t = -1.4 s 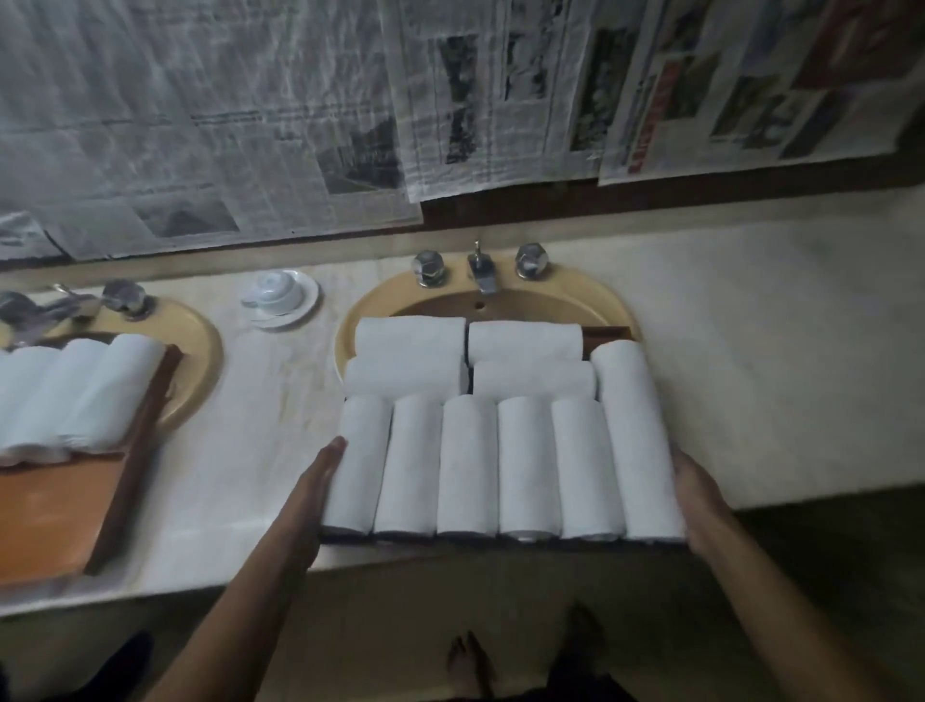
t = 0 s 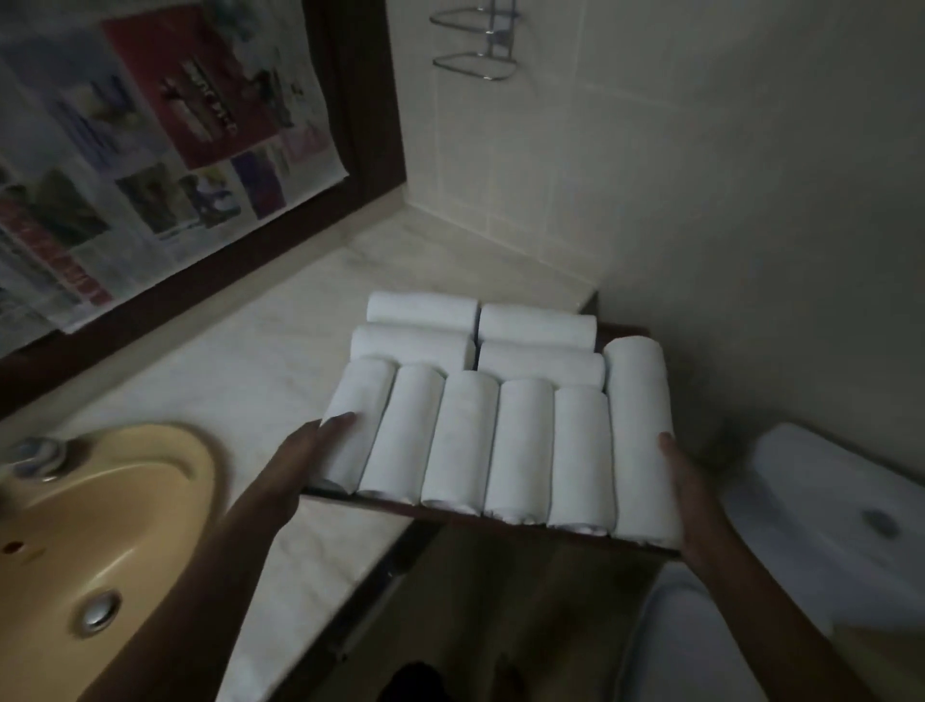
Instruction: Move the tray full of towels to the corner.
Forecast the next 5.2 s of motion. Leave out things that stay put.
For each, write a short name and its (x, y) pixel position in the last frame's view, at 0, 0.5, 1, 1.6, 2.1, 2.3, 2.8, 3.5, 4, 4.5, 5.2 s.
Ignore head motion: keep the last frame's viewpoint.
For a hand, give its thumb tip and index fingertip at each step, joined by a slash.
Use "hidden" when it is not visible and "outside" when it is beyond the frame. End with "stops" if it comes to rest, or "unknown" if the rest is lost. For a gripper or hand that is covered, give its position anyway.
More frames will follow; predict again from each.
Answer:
brown tray full of rolled white towels: (499, 423) (528, 385) (551, 357) (539, 359) (474, 315) (452, 301) (448, 285) stops

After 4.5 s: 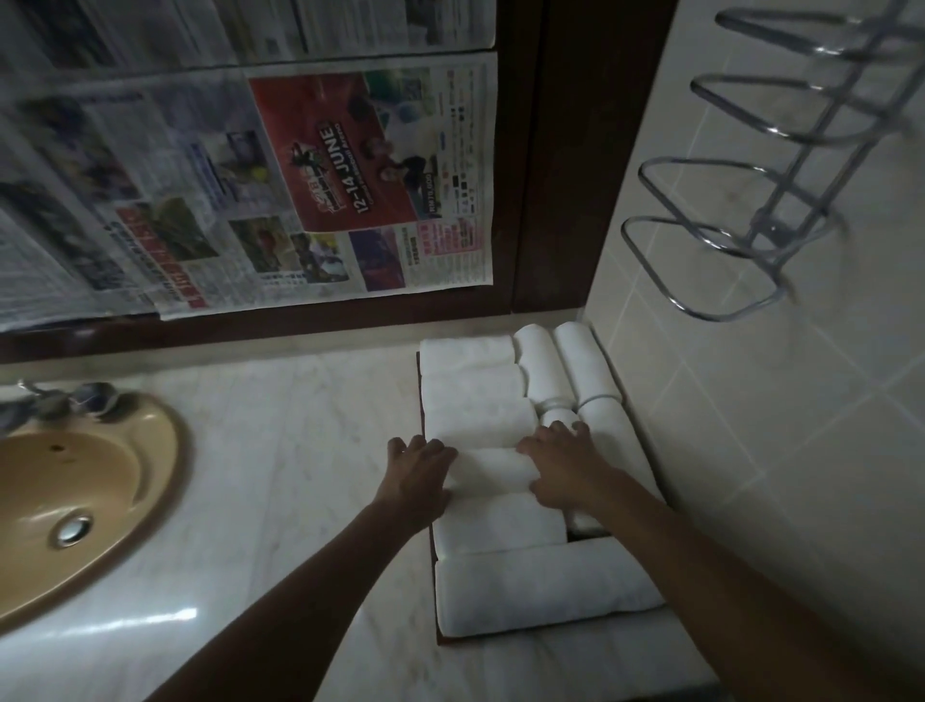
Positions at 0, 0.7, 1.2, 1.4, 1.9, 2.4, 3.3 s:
left hand: (452, 491)/(453, 451) (442, 405)/(436, 373) (435, 360)/(432, 325) (436, 362)/(435, 336) (519, 361)/(515, 320) (579, 353)/(568, 312) (592, 367)/(588, 327)
right hand: (537, 483)/(522, 447) (511, 392)/(508, 364) (501, 360)/(497, 330) (498, 354)/(491, 330) (555, 447)/(565, 417) (604, 481)/(618, 438) (611, 498)/(629, 453)

